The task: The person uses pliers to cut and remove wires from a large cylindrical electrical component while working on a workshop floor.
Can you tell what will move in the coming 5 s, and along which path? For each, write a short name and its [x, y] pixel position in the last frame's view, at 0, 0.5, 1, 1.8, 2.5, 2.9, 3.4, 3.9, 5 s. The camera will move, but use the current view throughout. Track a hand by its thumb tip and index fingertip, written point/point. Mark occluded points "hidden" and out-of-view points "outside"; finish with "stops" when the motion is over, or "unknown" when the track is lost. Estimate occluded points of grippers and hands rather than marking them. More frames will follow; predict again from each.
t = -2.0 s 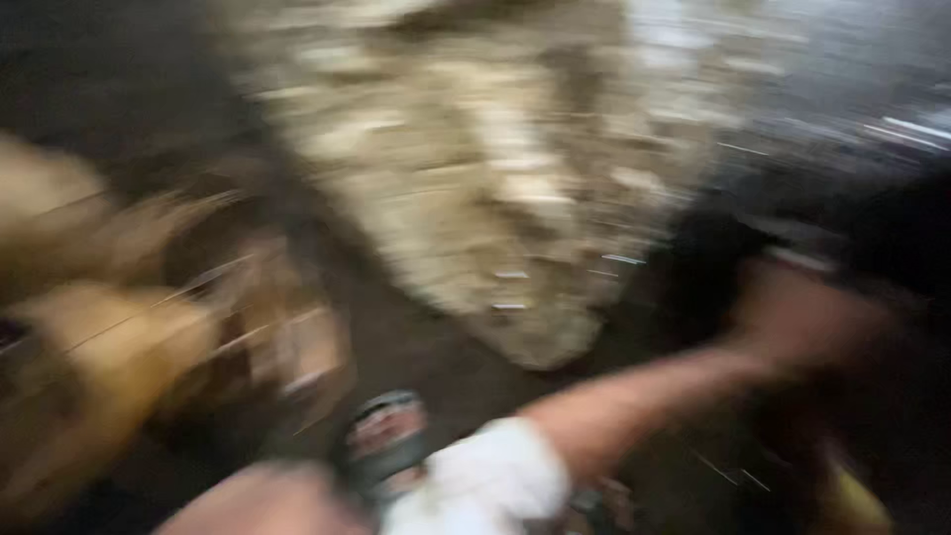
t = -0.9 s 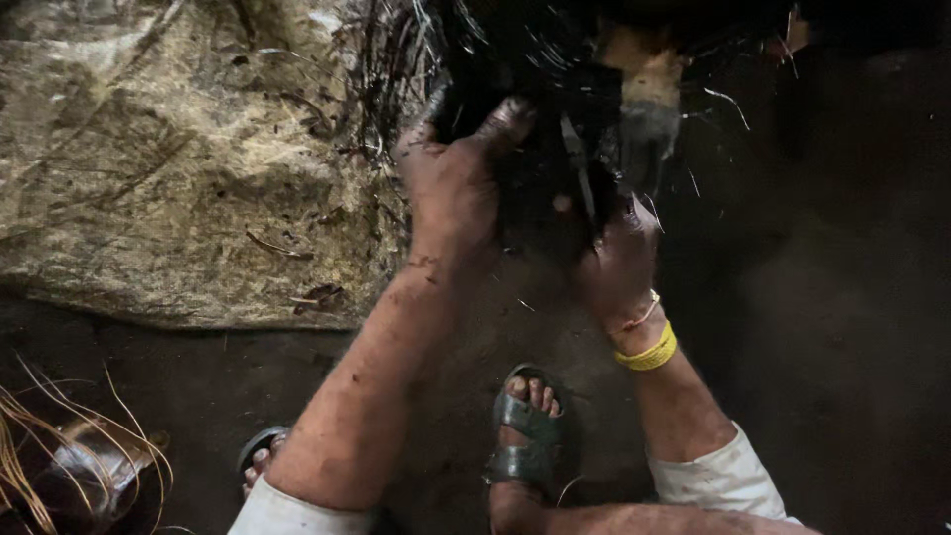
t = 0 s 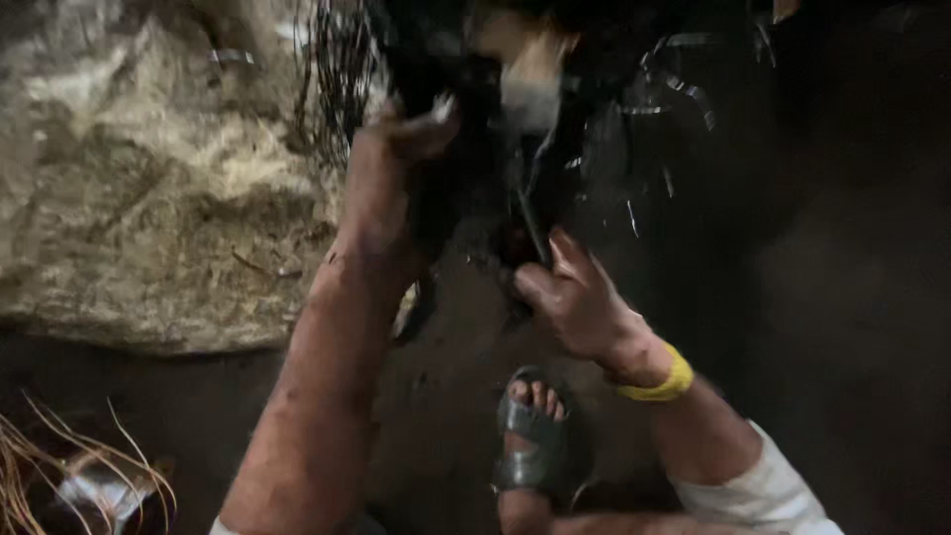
red-handled pliers: [529, 215] [527, 240] [568, 248] [646, 279] [570, 185] [583, 192] [581, 192] [595, 188] [553, 239]
cylindrical wire-wound coil: [513, 45] [504, 46] [500, 41] [520, 54] [517, 50] [539, 45] [563, 28] [572, 28] [503, 94]
left hand: [449, 102]/[459, 87] [477, 87]/[487, 72] [501, 117]/[430, 107] [491, 136]/[494, 129] [462, 90]/[484, 82] [488, 100]/[491, 93] [498, 102]/[504, 89] [509, 154]/[513, 148] [484, 175]/[460, 155]
right hand: [528, 282]/[519, 279] [525, 298]/[513, 289] [553, 293]/[548, 266] [624, 332]/[622, 315] [571, 256]/[549, 239] [584, 256]/[587, 225] [557, 215]/[536, 195] [568, 230]/[559, 209] [581, 219]/[597, 183]

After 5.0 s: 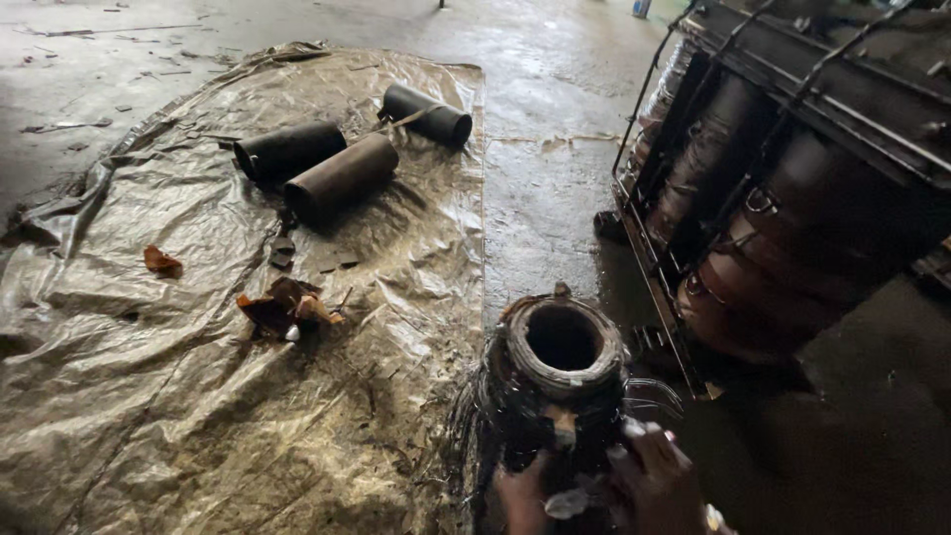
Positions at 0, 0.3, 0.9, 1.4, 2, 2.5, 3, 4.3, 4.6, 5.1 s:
red-handled pliers: [594, 493] [581, 481] [579, 469] hidden hidden [572, 492] [568, 487] outside [682, 533] outside
cylindrical wire-wound coil: [562, 394] [576, 391] [571, 384] [555, 391] [561, 333] [563, 357] [563, 357] [560, 331] stops
left hand: [549, 444]/[534, 429] [567, 443]/[542, 427] [532, 443]/[530, 432] [526, 440]/[528, 431] [541, 419]/[512, 397] [541, 425]/[506, 399] [538, 429]/[501, 404] [505, 403]/[509, 404] [505, 387]/[505, 383] [513, 382]/[517, 386]
right hand: [612, 481]/[620, 456] [599, 467]/[595, 445] [589, 473]/[597, 429] [618, 434]/[619, 402] [576, 516]/[572, 500] [573, 528]/[562, 513] [566, 534]/[552, 506] [640, 522]/outside [676, 533]/[652, 529] outside

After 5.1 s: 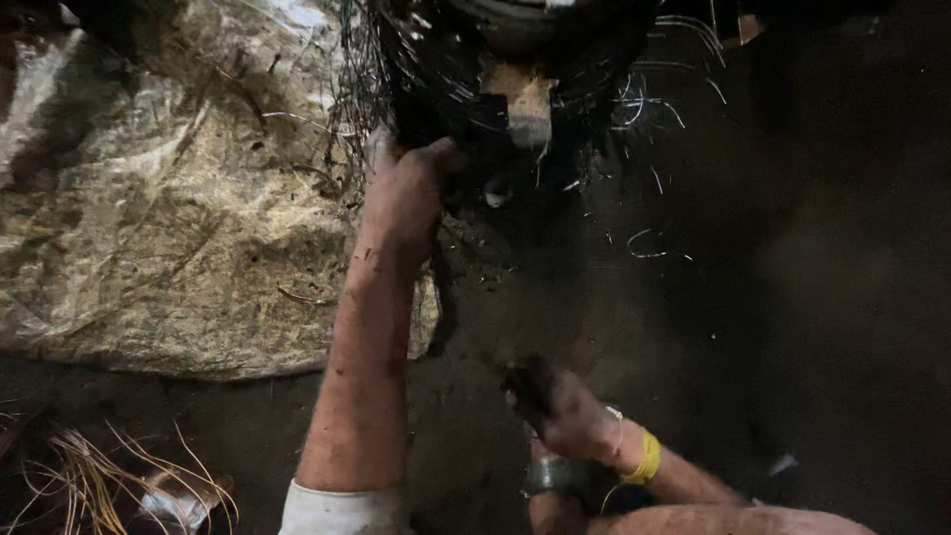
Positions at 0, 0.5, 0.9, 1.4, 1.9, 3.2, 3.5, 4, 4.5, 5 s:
red-handled pliers: [520, 383] [541, 294] [593, 321] [576, 264] [539, 309] hidden hidden [656, 141] [576, 311] [552, 231]
cylindrical wire-wound coil: [517, 62] [518, 71] [542, 59] [544, 66] [528, 86] [501, 74] [505, 69] [536, 61] [511, 58] [507, 71]
left hand: [450, 156]/[459, 161] [479, 161]/[470, 161] [540, 190]/[525, 171] [527, 211]/[525, 210] [505, 210]/[500, 190] [458, 203]/[463, 190] [452, 201]/[448, 197] [269, 89]/[323, 72] [453, 188]/[430, 165] [472, 169]/[450, 149]
right hand: [518, 405]/[506, 384] [546, 320]/[543, 308] [581, 327]/[582, 326] [576, 310]/[568, 304] [558, 359]/[535, 344] [510, 295]/[502, 260] [517, 257]/[496, 229] [638, 151]/[659, 132] [546, 334]/[568, 303] [542, 269]/[531, 250]

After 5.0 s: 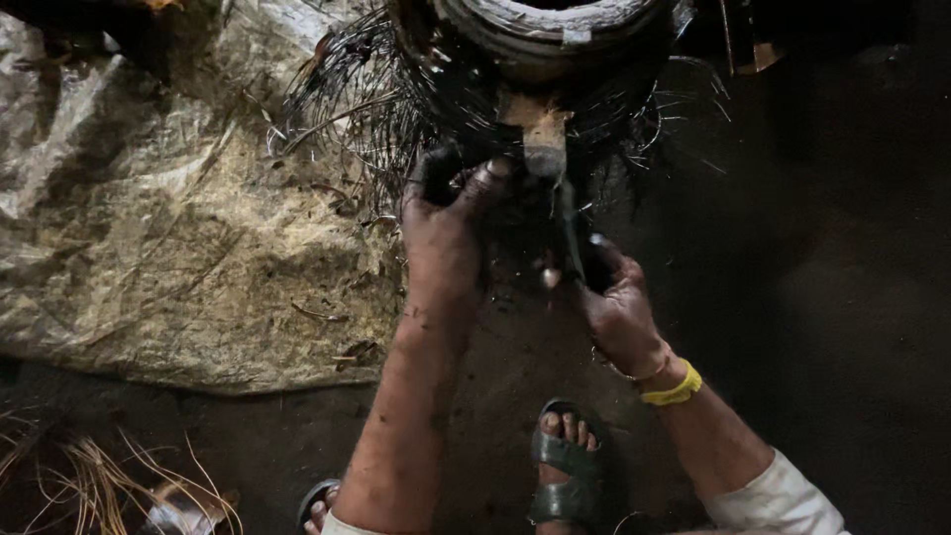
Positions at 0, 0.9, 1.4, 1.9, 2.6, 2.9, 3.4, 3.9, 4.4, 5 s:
red-handled pliers: [572, 238] [603, 227] [599, 223] [571, 219] [560, 284] [625, 252] [643, 156] [770, 92] [602, 298] [550, 225]
cylindrical wire-wound coil: [535, 77] [571, 62] [580, 30] [544, 61] [535, 22] [550, 23] [532, 65] [554, 84] [520, 102] [491, 71]
left hand: [496, 174]/[473, 154] [521, 166]/[490, 130] [522, 179]/[485, 149] [518, 177]/[500, 144] [485, 154]/[482, 137] [494, 152]/[412, 99] [540, 159]/[423, 66] [522, 175]/[430, 71] [421, 106]/[383, 78] [438, 104]/[417, 112]
right hand: [561, 276]/[550, 257] [600, 283]/[592, 263] [577, 247]/[575, 228] [549, 236]/[542, 247] [539, 322]/[547, 311] [582, 268]/[603, 241] [542, 177]/[610, 105] [641, 184]/[675, 157] [586, 311]/[598, 290] [544, 301]/[528, 252]

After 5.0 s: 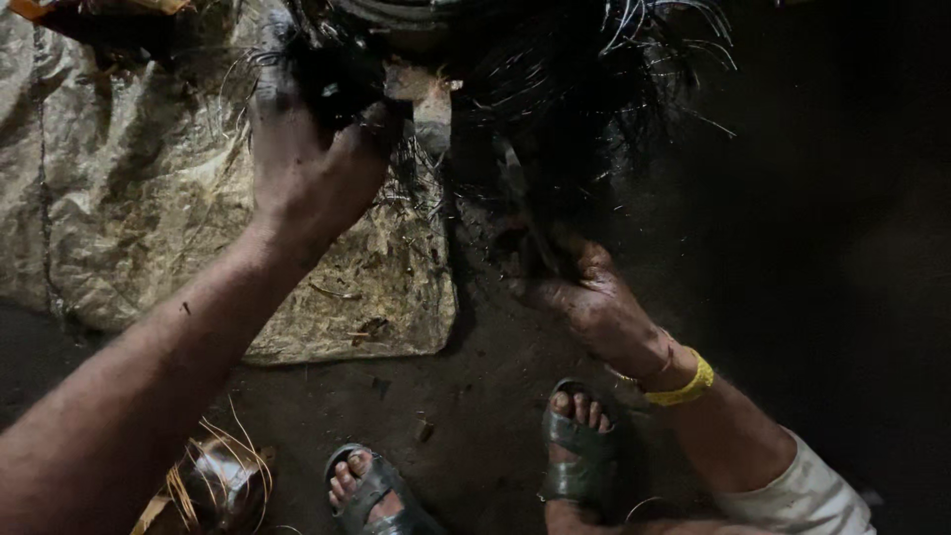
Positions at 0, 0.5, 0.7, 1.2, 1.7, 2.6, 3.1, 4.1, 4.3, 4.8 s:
red-handled pliers: [528, 211] [552, 231] [543, 205] [554, 219] [549, 213] [534, 236] [585, 251] [559, 265] [568, 249] [582, 260]
cylindrical wire-wound coil: [446, 56] [470, 59] [480, 25] [520, 51] [485, 58] [469, 40] [515, 44] [513, 89] [472, 75] [484, 92]
left hand: [392, 96]/[379, 106] [408, 155]/[385, 82] [399, 138]/[381, 95] [440, 147]/[414, 122] [367, 168]/[396, 124] [468, 183]/[474, 160] [521, 169]/[523, 164] [508, 222]/[498, 192] [473, 196]/[479, 182] [478, 189]/[477, 188]
right hand: [521, 290]/[506, 240] [577, 309]/[541, 255] [555, 260]/[542, 256] [538, 222]/[549, 228] [516, 228]/[520, 246] [529, 281]/[524, 269] [577, 285]/[561, 289] [527, 290]/[533, 259] [562, 293]/[568, 261] [586, 301]/[588, 265]

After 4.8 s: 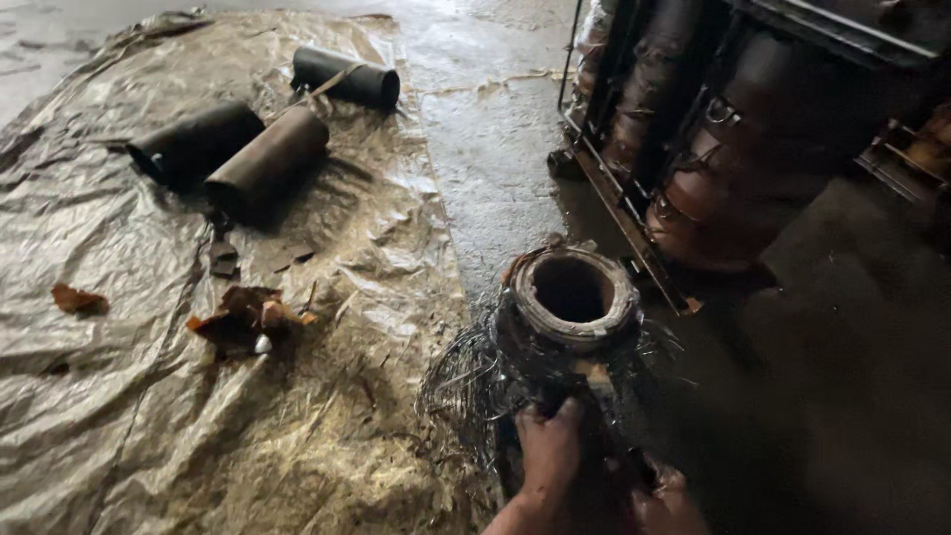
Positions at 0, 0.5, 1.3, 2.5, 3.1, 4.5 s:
red-handled pliers: [624, 453] [629, 447] [634, 443] [648, 452] [629, 415] [618, 427]
cylindrical wire-wound coil: [565, 339] [567, 341] [580, 343] [585, 343] [580, 328] [564, 330]
left hand: [571, 400]/[563, 399] [578, 409]/[550, 404] [595, 417]/[581, 398] [596, 416]/[568, 408] [592, 408]/[567, 396] [571, 391]/[575, 386]
right hand: [638, 489]/[629, 457] [641, 476]/[625, 455] [624, 471]/[609, 456] [641, 461]/[615, 456] [638, 450]/[622, 435] [620, 452]/[631, 439]

